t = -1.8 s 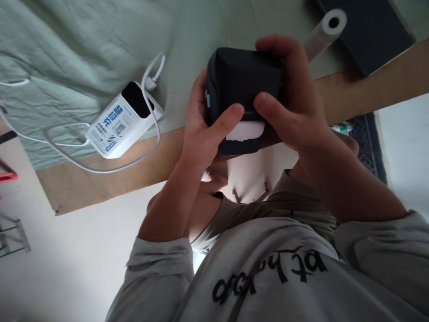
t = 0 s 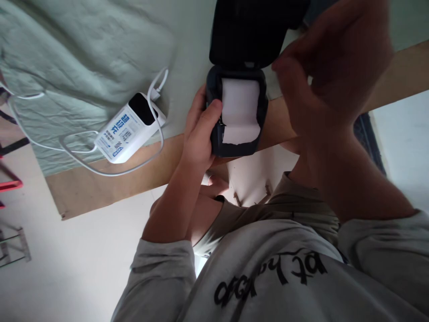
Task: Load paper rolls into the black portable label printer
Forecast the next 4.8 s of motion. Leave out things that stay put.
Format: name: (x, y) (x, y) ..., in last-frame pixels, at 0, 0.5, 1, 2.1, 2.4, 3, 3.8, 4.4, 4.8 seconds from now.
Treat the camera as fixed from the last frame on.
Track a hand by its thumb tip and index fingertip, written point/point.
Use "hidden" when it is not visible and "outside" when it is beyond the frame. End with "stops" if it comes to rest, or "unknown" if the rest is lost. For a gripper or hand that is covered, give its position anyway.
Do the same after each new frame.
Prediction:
thin white paper roll with wide black core: (240, 100) (239, 108) (327, 78) (276, 93) stops
thick white paper roll with narrow core: (306, 49) (306, 49) (306, 49) (307, 48) (301, 82) (266, 94) (240, 114) hidden hidden
left hand: (213, 94)/(230, 89) (219, 96)/(230, 90) (215, 95)/(227, 91) (219, 97)/(226, 88) (219, 94)/(230, 91) (219, 95)/(228, 90) (239, 126)/(217, 69) (238, 133)/(214, 72) (244, 118)/(216, 77)
right hand: (283, 64)/(285, 55) (245, 111)/(240, 99) (321, 85)/(305, 63) (296, 72)/(300, 30) (302, 100)/(297, 59) (278, 113)/(268, 71) (256, 137)/(250, 135) unknown

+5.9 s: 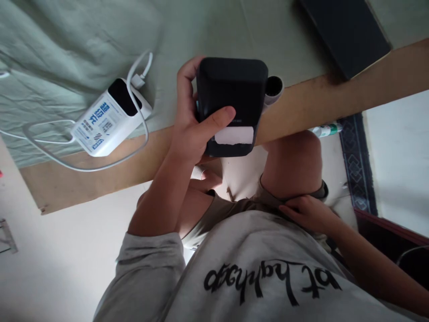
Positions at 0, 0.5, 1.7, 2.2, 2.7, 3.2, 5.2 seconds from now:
black portable label printer: (231, 106) (230, 106) (235, 100) (231, 95) (232, 95) (232, 91) (227, 95)
thick white paper roll with narrow core: hidden hidden hidden hidden hidden (231, 100) (307, 47)
left hand: (227, 120)/(208, 62) (230, 119)/(207, 65) (194, 108)/(216, 61) (192, 103)/(206, 73) (197, 95)/(205, 74) (189, 94)/(204, 80) (188, 80)/(202, 61)
right hand: (282, 213)/(288, 211) (289, 205)/(294, 202) (253, 119)/(273, 131) (249, 120)/(265, 130) (246, 120)/(265, 129) (268, 79)/(287, 122) unknown

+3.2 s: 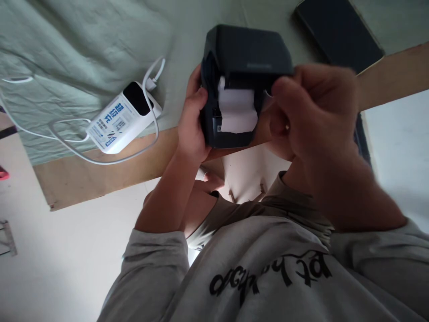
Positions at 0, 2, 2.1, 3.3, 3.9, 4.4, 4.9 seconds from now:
black portable label printer: (238, 91) (233, 95) (232, 95) (232, 96) (230, 96) (232, 97) (234, 96)
thin white paper roll with wide black core: (276, 88) (276, 88) (276, 88) hidden (236, 88) (236, 100) hidden
thick white paper roll with narrow core: (237, 100) (304, 52) stops
left hand: (200, 94)/(212, 82) (198, 82)/(211, 66) (199, 83)/(212, 66) (199, 85)/(210, 65) (214, 95)/(217, 70) (231, 119)/(208, 58) (235, 123)/(209, 57)

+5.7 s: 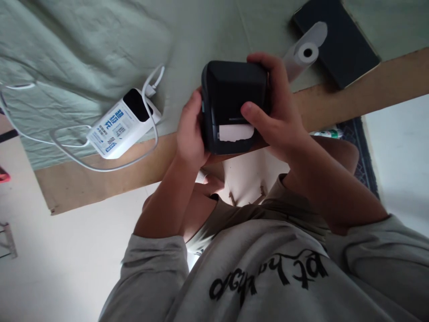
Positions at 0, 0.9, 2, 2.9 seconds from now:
thin white paper roll with wide black core: hidden hidden (232, 105) (312, 106)
right hand: (243, 112)/(245, 62) (245, 122)/(248, 55) (240, 95)/(237, 86) (281, 120)/(292, 96)

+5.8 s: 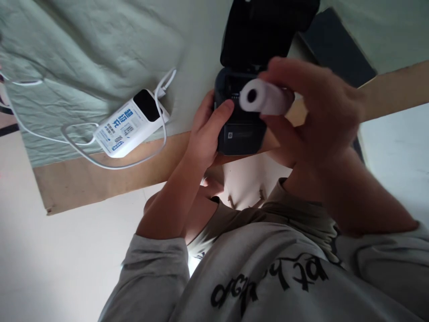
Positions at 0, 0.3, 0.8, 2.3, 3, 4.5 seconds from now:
thick white paper roll with narrow core: (265, 98) (254, 94) (250, 114) hidden hidden hidden
left hand: (230, 99)/(238, 99) (230, 99)/(237, 98) (241, 132)/(221, 70) (248, 120)/(238, 93) (251, 120)/(239, 91) (254, 114)/(244, 90)
right hand: (271, 120)/(267, 70) (261, 107)/(253, 97) (274, 120)/(276, 106) (315, 157)/(310, 157) (315, 162)/(310, 160) unknown

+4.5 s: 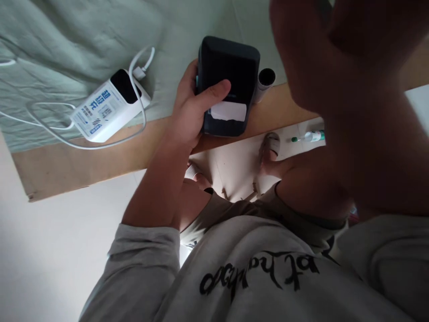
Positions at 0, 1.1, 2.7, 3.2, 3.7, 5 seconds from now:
black portable label printer: (227, 87) (217, 76) (219, 77) (216, 77) (220, 76) (220, 81)
thin white paper roll with wide black core: (264, 82) (264, 82) (264, 82) (264, 82) (264, 82) (290, 44)
thick white paper roll with narrow core: hidden hidden (222, 86) (257, 53) (298, 16) (272, 25)
left hand: (230, 89)/(222, 66) (182, 64)/(201, 60) (195, 64)/(206, 58) (196, 66)/(209, 58) (198, 61)/(213, 58) (197, 67)/(205, 59)

